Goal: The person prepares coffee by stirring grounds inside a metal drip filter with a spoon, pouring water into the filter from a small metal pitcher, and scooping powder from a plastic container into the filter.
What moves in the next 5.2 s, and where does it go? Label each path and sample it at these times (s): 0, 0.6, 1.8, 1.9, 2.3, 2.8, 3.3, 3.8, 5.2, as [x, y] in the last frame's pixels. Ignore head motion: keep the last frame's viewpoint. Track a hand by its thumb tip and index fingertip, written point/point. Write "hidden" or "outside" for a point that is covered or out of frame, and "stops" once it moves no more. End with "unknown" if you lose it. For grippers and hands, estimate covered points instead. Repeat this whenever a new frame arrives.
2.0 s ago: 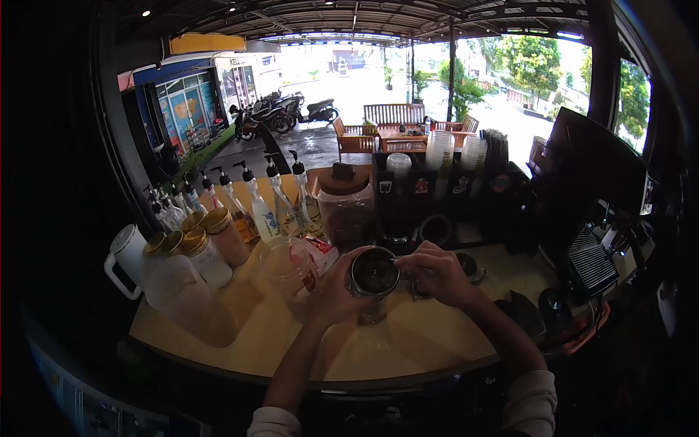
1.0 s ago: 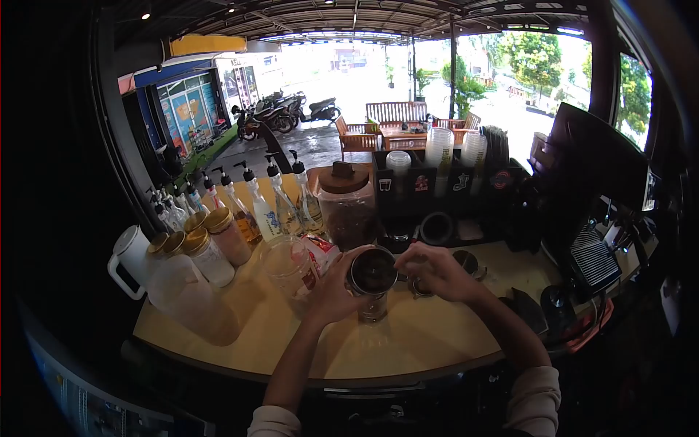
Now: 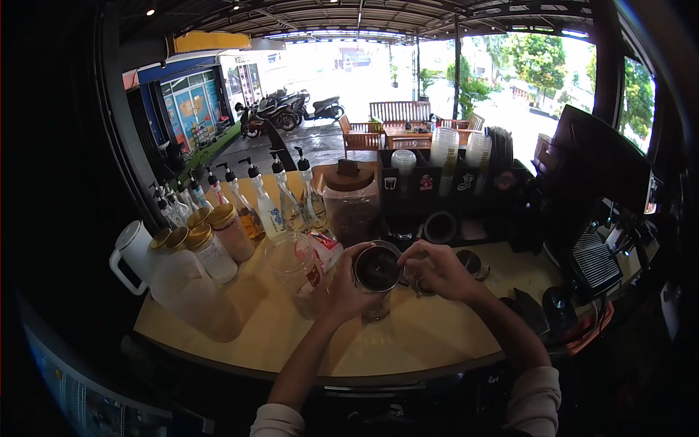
metal spoon: [395, 265] [391, 262] [394, 258] [389, 265] [388, 259] [390, 261] [395, 263] [398, 254] [391, 247]
left hand: [391, 289]/[369, 244] [379, 292]/[369, 245] [371, 287]/[371, 242] stops
right hand: [409, 263]/[402, 263] [401, 263]/[397, 261] [401, 259]/[398, 256] [396, 268]/[393, 264] [394, 258]/[392, 258] [394, 258]/[391, 258] [398, 266]/[396, 266] [398, 257]/[401, 260] [392, 250]/[391, 254]

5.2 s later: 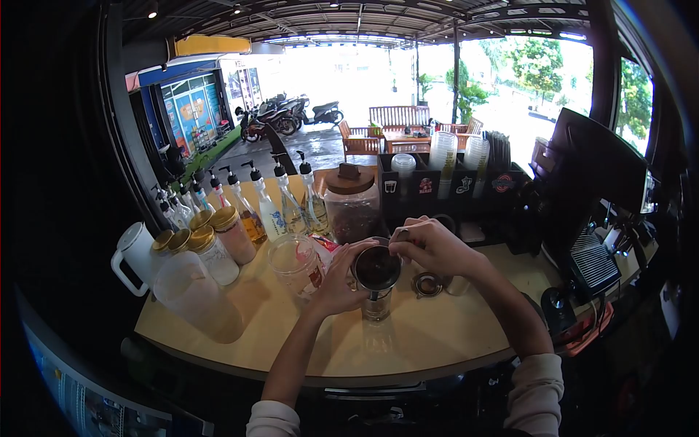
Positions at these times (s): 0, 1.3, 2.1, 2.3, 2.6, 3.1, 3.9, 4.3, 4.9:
metal spoon: [392, 247] [391, 272] [394, 271] [391, 280] [398, 264] [388, 254] [390, 264] [394, 254] [390, 257]
left hand: [373, 291]/[374, 244] [387, 290]/[366, 250] [378, 293]/[371, 248] [377, 293]/[371, 247] [373, 294]/[371, 247] stops
right hand: [393, 250]/[392, 254] [397, 284]/[391, 274] [403, 278]/[399, 268] [404, 281]/[397, 277] [408, 266]/[402, 264] [388, 266]/[387, 263] [391, 266]/[391, 268] [395, 253]/[395, 256] [390, 259]/[392, 258]

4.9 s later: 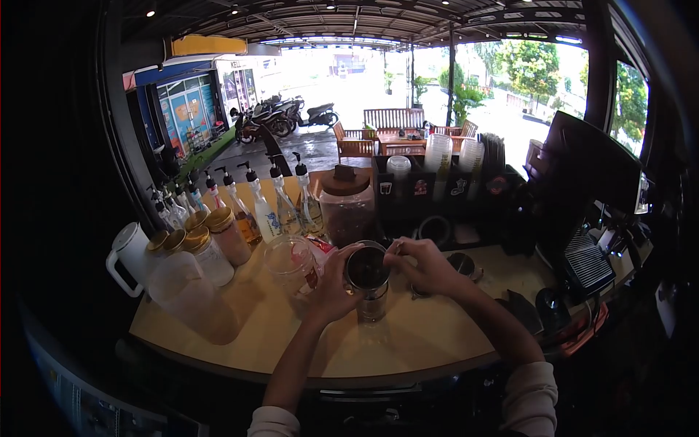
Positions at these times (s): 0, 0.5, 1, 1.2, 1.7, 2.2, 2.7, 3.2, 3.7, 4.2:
metal spoon: [387, 258] [393, 249] [389, 255] [388, 258] [376, 267] [362, 268] [348, 267] [344, 268] [339, 253] [342, 255]
small metal pitcher: [461, 265] [461, 265] [461, 265] [461, 265] [461, 265] [461, 265] [458, 273] [428, 247] [393, 234] [385, 234]
left hand: [368, 289]/[358, 248] [370, 287]/[355, 245] [371, 295]/[356, 256] [362, 293]/[348, 253] [373, 273]/[370, 262] [362, 272]/[358, 271] [347, 265]/[343, 264] [339, 267]/[335, 267] [337, 250]/[334, 249] [339, 251]/[337, 251]
right hand: [386, 259]/[388, 259] [414, 228]/[405, 239] [407, 239]/[400, 248] [399, 245]/[394, 255] [378, 275]/[377, 265] [483, 270]/[484, 261] [472, 266]/[472, 274] [444, 228]/[451, 236] [404, 218]/[416, 220] [395, 221]/[407, 220]

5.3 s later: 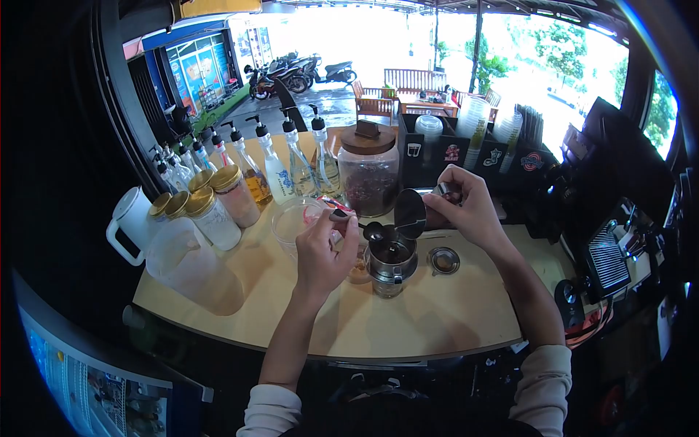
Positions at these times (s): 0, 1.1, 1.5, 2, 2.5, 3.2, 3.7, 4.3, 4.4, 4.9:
metal spoon: [356, 224] [365, 225] [368, 225] [364, 228] [364, 228] [367, 230] [376, 232] [402, 235] [410, 241] [402, 259]
small metal pitcher: [418, 212] [413, 209] [426, 218] [429, 213] [428, 207] [483, 256] [478, 258] [491, 254] stops
right hand: [427, 196]/[444, 195] [421, 194]/[435, 188] [432, 204]/[452, 201] [438, 200]/[455, 196] [439, 191]/[453, 190] [499, 245]/[505, 251] [495, 256]/[496, 257] [413, 243]/[405, 225] [421, 252]/[412, 235] [421, 274]/[406, 262]

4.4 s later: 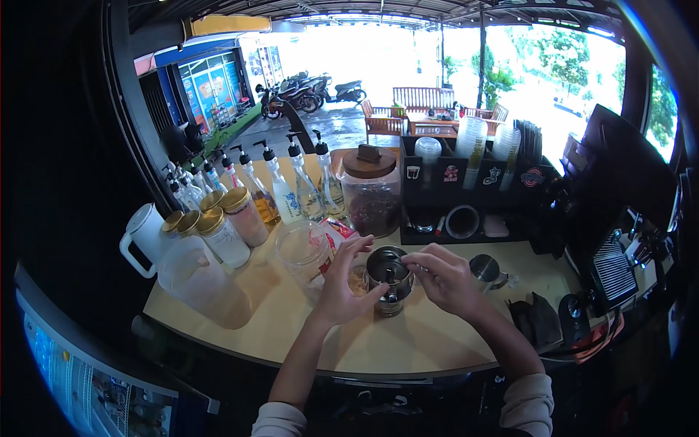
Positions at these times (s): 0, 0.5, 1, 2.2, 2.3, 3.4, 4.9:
metal drip coffee filter: [389, 273] [388, 270] [387, 267] [389, 270] [388, 271] [389, 262] [388, 258]
metal spoon: [402, 262] [396, 280] [401, 267] [394, 249] [389, 257] [398, 252] [404, 249]
left hand: [386, 283]/[371, 237] [390, 293]/[382, 249] [391, 293]/[385, 241] [385, 293]/[390, 240] [385, 292]/[389, 240] [386, 286]/[384, 236] [382, 281]/[382, 232]
right hand: [413, 273]/[403, 256] [416, 293]/[399, 282] [421, 280]/[411, 268] [393, 250]/[397, 251] [390, 249]/[395, 251] [404, 256]/[403, 255] [406, 257]/[404, 252]

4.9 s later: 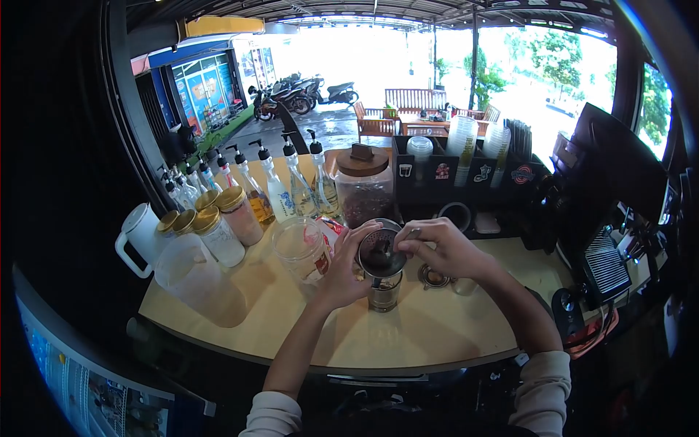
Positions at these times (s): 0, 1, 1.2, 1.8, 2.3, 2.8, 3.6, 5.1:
metal spoon: [398, 241] [453, 275] [448, 291] [439, 296] stops
small metal pitcher: [464, 285] [464, 285] [464, 285] [464, 285] [476, 272] [458, 225] [396, 210] [402, 206]
left hand: [377, 274]/[376, 226] [392, 265]/[367, 224] [390, 267]/[366, 226] [394, 272]/[366, 234] [391, 273]/[363, 234] [389, 274]/[369, 231] stops
right hand: [400, 249]/[398, 244] [466, 271]/[466, 270] [447, 297]/[449, 291] [436, 322]/[441, 307] [491, 267]/[489, 271] [479, 215]/[482, 221] [405, 204]/[424, 196] [411, 194]/[428, 188]

